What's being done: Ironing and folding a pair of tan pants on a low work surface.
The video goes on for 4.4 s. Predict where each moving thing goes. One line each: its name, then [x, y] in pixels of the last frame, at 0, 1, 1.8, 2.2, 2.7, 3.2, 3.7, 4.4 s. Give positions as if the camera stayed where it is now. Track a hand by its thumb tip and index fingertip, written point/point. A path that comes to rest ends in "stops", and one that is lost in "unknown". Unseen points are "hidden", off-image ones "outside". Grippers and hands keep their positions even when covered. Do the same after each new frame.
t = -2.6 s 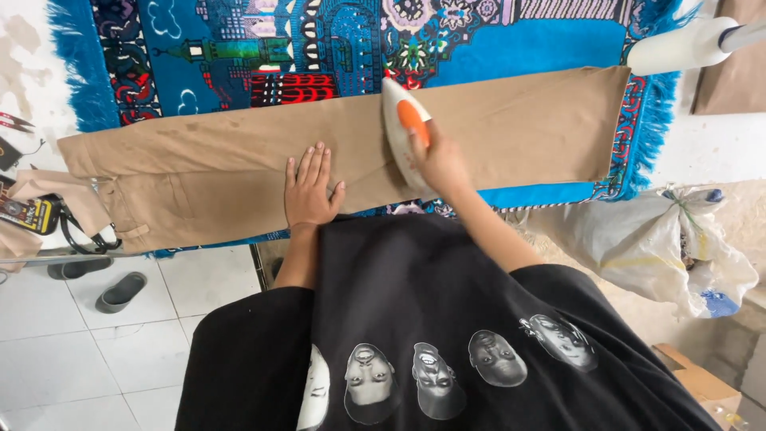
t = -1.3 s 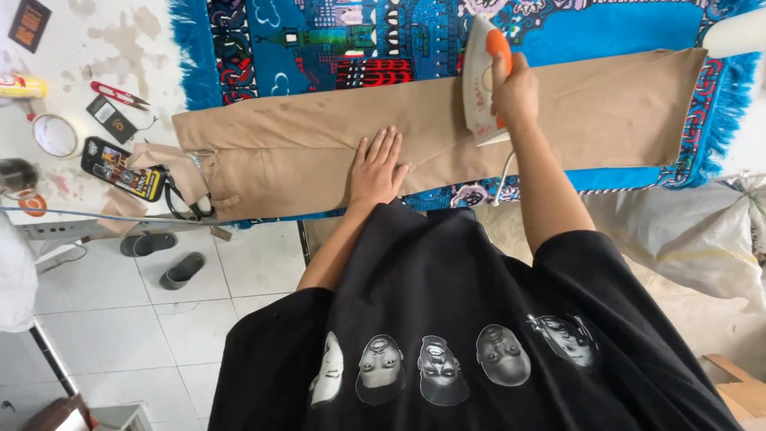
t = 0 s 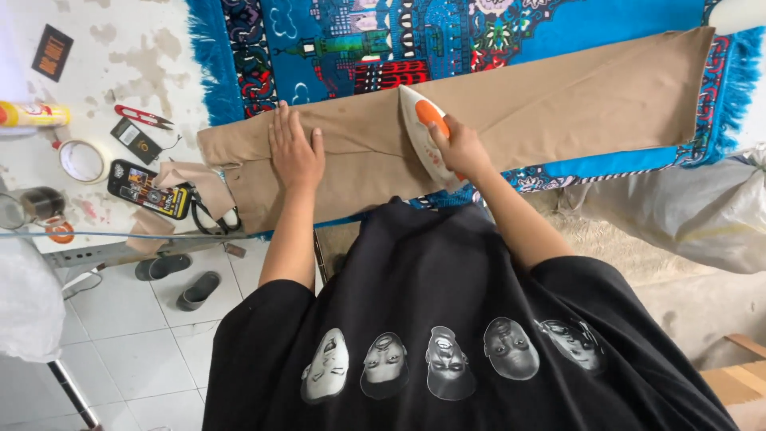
white iron with orange handle: [429, 135] [346, 128] [330, 118] [393, 141] [373, 134] [322, 122] [328, 145] [327, 144]
left hand: [323, 132]/[301, 115] [252, 143]/[214, 126] [251, 143]/[213, 126] [250, 144]/[214, 126] [262, 147]/[242, 125] [259, 147]/[238, 123] [222, 147]/[203, 146] [224, 148]/[223, 150]
right hand: [430, 124]/[437, 132] [343, 126]/[355, 124] [324, 111]/[341, 110] [390, 138]/[405, 138] [367, 136]/[384, 128] [316, 118]/[334, 119] [321, 139]/[336, 142] [323, 141]/[335, 141]

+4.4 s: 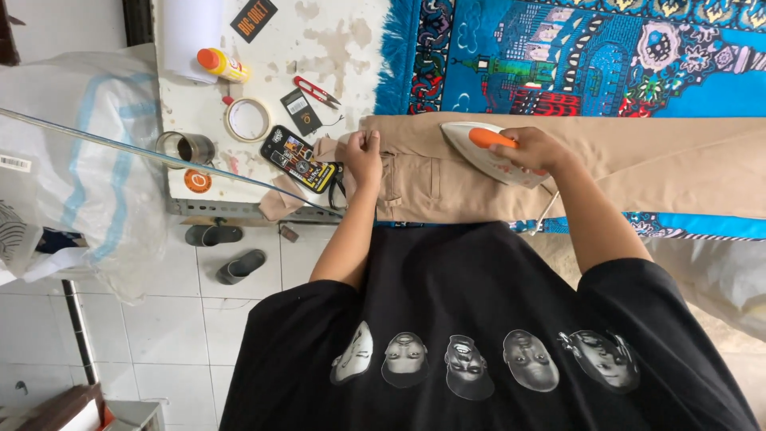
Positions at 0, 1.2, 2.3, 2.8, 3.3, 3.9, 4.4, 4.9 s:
white iron with orange handle: [491, 152] [425, 142] [448, 150] [449, 147] [448, 147] [498, 148] [550, 141] [724, 140]
black scissors: [336, 188] [336, 188] [343, 202] [304, 208] [281, 193] [287, 201] stops
left hand: [376, 134]/[369, 136] [370, 167]/[362, 158] [348, 212]/[334, 218] [287, 202]/[281, 207] [264, 195]/[259, 194] [330, 208]/[314, 207] [501, 151]/[477, 131] [596, 178]/[599, 151]
right hand: [492, 148]/[496, 151] [422, 144]/[434, 144] [448, 153]/[458, 162] [448, 148]/[459, 160] [448, 147]/[458, 159] [496, 142]/[500, 146] [542, 138]/[543, 137] [744, 124]/[729, 135]

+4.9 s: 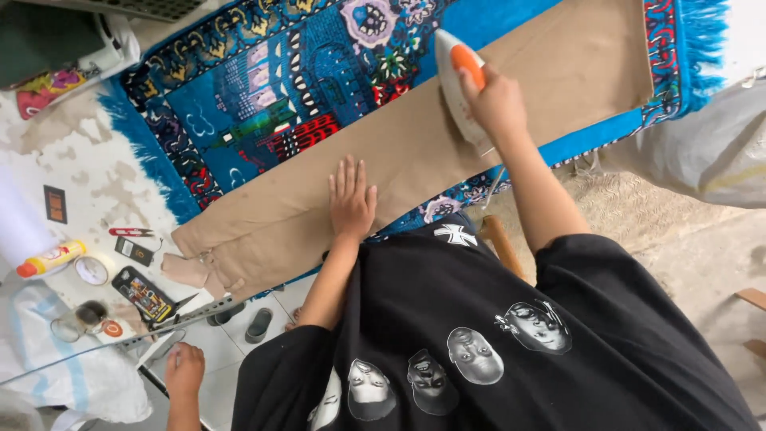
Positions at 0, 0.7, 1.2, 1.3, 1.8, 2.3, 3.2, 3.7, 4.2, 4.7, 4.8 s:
white iron with orange handle: [464, 91] [503, 64] [388, 153] [374, 161] [298, 197] [312, 193] [294, 195] [324, 193] [519, 191] [647, 136] [677, 102]
left hand: [374, 187]/[363, 161] [378, 188]/[345, 167] [302, 201]/[283, 185] [273, 207]/[253, 191] [222, 229]/[188, 224] [206, 241]/[178, 233] [197, 245]/[172, 234] [201, 239]/[173, 232] [281, 243]/[249, 231] [394, 213]/[372, 189] [393, 213]/[371, 188]
right hand: [463, 71]/[474, 77] [509, 41]/[512, 62] [369, 164]/[385, 162] [356, 169]/[372, 169] [270, 211]/[294, 208] [281, 214]/[301, 203] [265, 215]/[284, 204] [298, 207]/[320, 199] [519, 190]/[521, 201] [649, 155]/[659, 154] [674, 137]/[692, 132]

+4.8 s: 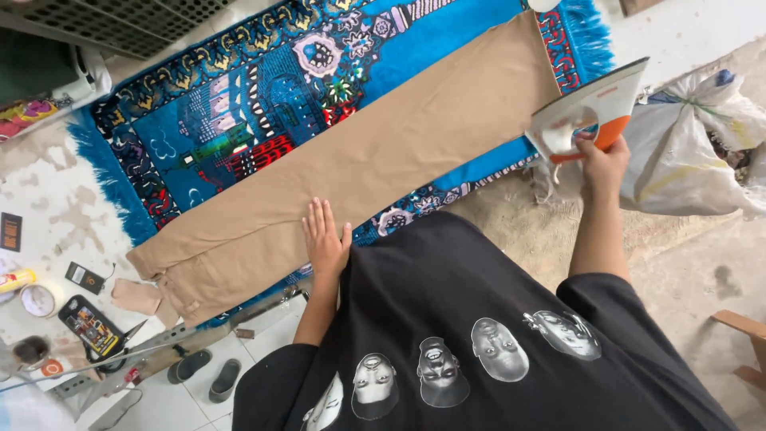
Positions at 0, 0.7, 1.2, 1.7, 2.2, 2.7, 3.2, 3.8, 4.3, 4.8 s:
white iron with orange handle: [584, 116] [652, 59] [629, 76] stops
tan pants: [353, 171] [353, 171] [353, 171] [360, 173] [347, 180] [295, 213] [284, 222] [283, 220] [295, 221] [290, 222]
left hand: [348, 226]/[325, 202] [354, 231]/[325, 210] [354, 228]/[326, 208] [352, 228]/[324, 209] [355, 179]/[339, 159] [286, 184]/[297, 173] [224, 225]/[246, 218] [227, 212]/[232, 219] [251, 207]/[248, 215] [244, 203]/[214, 204]
right hand: [582, 140]/[595, 135] [638, 75]/[662, 69] [541, 118]/[560, 109] [549, 96]/[559, 86] [510, 122]/[518, 114] [341, 258]/[326, 256] [336, 220]/[320, 194] [349, 216]/[351, 186] [378, 203]/[388, 172] [380, 203]/[388, 170]

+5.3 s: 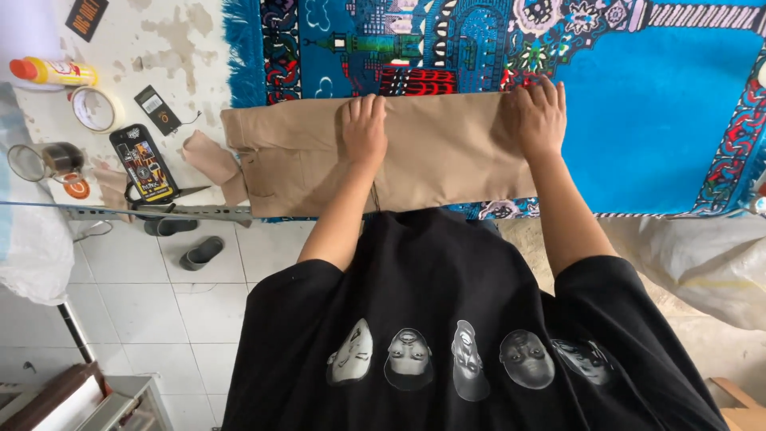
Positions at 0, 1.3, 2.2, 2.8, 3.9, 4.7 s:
white iron with orange handle: [760, 194] [760, 194] [760, 194] [760, 194] [760, 194] outside
left hand: [382, 111]/[381, 104] [430, 199]/[431, 169] [440, 176]/[425, 152] [418, 129]/[401, 94] [416, 180]/[401, 156] [510, 189]/[509, 153]
right hand: [513, 101]/[519, 96] [502, 165]/[514, 136] [516, 160]/[530, 132] [506, 119]/[538, 85] [649, 217]/[684, 211] outside

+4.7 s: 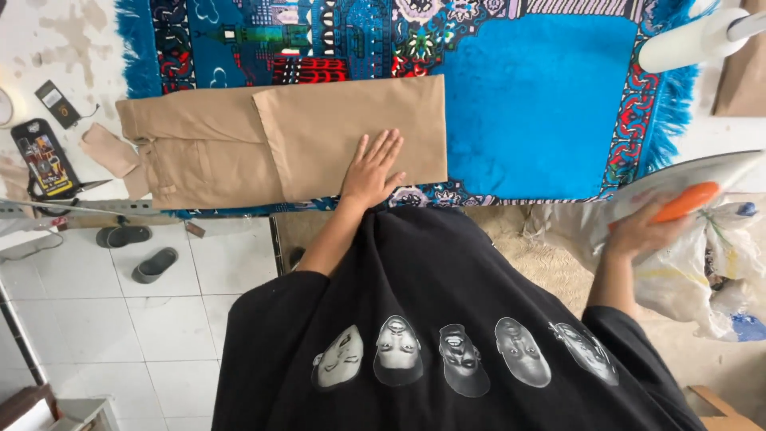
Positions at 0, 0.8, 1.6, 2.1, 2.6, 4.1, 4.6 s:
white iron with orange handle: [676, 198] [444, 126] [454, 160] [460, 195] [463, 218] [587, 149] [587, 149]
left hand: [404, 173]/[399, 137] [309, 125]/[281, 95] [309, 125]/[281, 93] [311, 126]/[284, 94] [311, 126]/[285, 94] [346, 172]/[323, 145] [296, 171]/[274, 146]
right hand: [671, 197]/[687, 204] [440, 110]/[456, 125] [451, 165]/[463, 160] [460, 202]/[471, 196] [463, 233]/[473, 224] [496, 203]/[508, 208] [434, 139]/[457, 136]

